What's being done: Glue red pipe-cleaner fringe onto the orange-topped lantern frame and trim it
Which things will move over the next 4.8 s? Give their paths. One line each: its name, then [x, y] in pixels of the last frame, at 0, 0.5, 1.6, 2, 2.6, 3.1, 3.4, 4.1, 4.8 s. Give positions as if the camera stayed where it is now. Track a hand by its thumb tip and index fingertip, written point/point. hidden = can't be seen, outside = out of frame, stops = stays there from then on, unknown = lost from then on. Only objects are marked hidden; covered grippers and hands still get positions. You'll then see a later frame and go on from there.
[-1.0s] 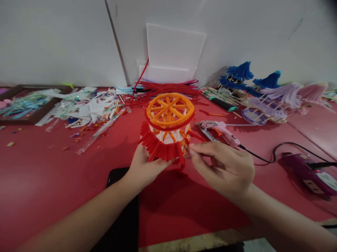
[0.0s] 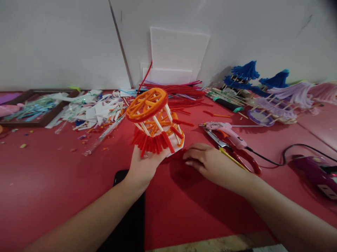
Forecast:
orange-topped lantern frame with red fringe: [155, 122] [154, 123] [169, 130] [170, 130] [174, 131] [179, 133] [176, 131] [151, 121] [170, 127]
short red pipe-cleaner piece: hidden [184, 156] [197, 139] [196, 137] [199, 138] [204, 143] hidden hidden hidden
short red pipe-cleaner piece: hidden hidden hidden hidden hidden hidden hidden [186, 150] [205, 141]
left hand: [170, 145]/[161, 133] [171, 147]/[164, 134] [183, 161]/[174, 150] [180, 155]/[172, 143] [188, 162]/[180, 139] [189, 165]/[185, 141] [184, 157]/[180, 143] [166, 140]/[159, 139] [181, 158]/[172, 143]
right hand: [189, 160]/[183, 162] [193, 157]/[182, 158] [205, 146]/[203, 146] [203, 147]/[200, 145] [208, 148]/[204, 145] [208, 150]/[207, 153] [205, 148]/[209, 146] [193, 148]/[190, 152] [212, 149]/[211, 145]

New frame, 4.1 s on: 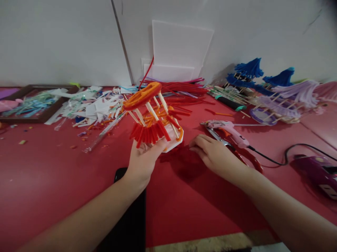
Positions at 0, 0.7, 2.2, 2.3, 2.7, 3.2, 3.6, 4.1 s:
orange-topped lantern frame with red fringe: [153, 118] [172, 124] [187, 133] [187, 133] [188, 133] [187, 133] [153, 117] [157, 118]
short red pipe-cleaner piece: [187, 148] [209, 139] [219, 150] [219, 151] [217, 150] hidden hidden hidden
left hand: [168, 138]/[160, 137] [183, 156]/[174, 141] [201, 175]/[195, 144] [201, 175]/[197, 145] [202, 173]/[200, 143] [195, 174]/[191, 144] [167, 137]/[159, 137] [173, 142]/[162, 132]
right hand: [194, 146]/[191, 150] [215, 148]/[215, 143] [226, 153]/[216, 167] [225, 154]/[215, 168] [224, 153]/[218, 168] [220, 155]/[221, 160] [198, 155]/[191, 157] [207, 146]/[202, 147]

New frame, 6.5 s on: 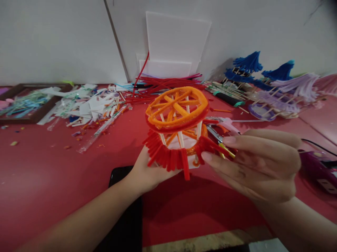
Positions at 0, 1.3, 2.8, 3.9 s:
orange-topped lantern frame with red fringe: [177, 129] [177, 130] [182, 131] [164, 120]
left hand: [189, 168]/[185, 139] [190, 175]/[182, 143] [187, 174]/[188, 142] [178, 151]/[169, 138]
right hand: [206, 150]/[208, 160] [222, 163]/[211, 154] [210, 158]/[214, 155] unknown

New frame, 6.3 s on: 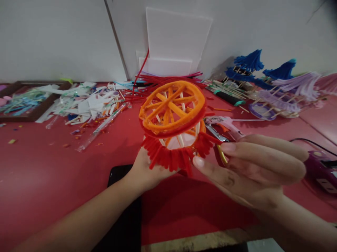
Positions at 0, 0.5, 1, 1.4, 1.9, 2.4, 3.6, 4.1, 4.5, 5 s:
orange-topped lantern frame with red fringe: [175, 125] [177, 127] [168, 118] [150, 113] [150, 116] [150, 114] [175, 124] [182, 129] [177, 124] [141, 112]
short red pipe-cleaner piece: hidden hidden [183, 172] [184, 171] [184, 170] [193, 151] [193, 151] hidden hidden hidden
left hand: [190, 166]/[184, 144] [188, 170]/[189, 143] [185, 156]/[179, 137] [168, 138]/[159, 131] [169, 140]/[159, 131] [174, 144]/[163, 131] [188, 162]/[183, 138] [192, 173]/[188, 147] [190, 165]/[184, 143] [162, 135]/[158, 134]

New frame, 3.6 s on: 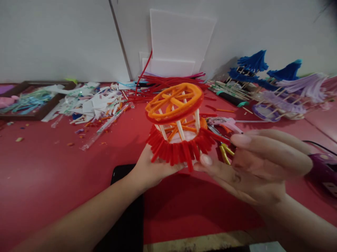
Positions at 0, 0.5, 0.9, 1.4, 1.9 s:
orange-topped lantern frame with red fringe: [177, 125] [185, 129] [180, 125] [145, 112] [149, 114]
left hand: [190, 162]/[186, 138] [195, 173]/[191, 147] [192, 166]/[187, 143] [165, 135]/[161, 134] [168, 137]/[158, 129]
right hand: [204, 155]/[198, 162] [202, 157]/[198, 164] [200, 172]/[192, 166] [187, 156]/[182, 157] [183, 155]/[180, 160]

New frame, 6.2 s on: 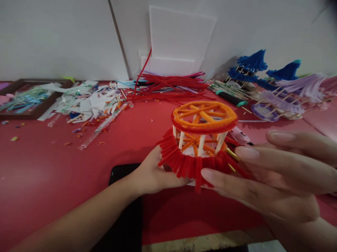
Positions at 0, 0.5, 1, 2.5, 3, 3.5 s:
orange-topped lantern frame with red fringe: [200, 143] [200, 144] [202, 148] [206, 149] stops
left hand: [196, 191]/[193, 161] [196, 194]/[188, 168] [194, 200]/[189, 165] [193, 193]/[201, 161] [194, 195]/[197, 158] [193, 198]/[200, 154]

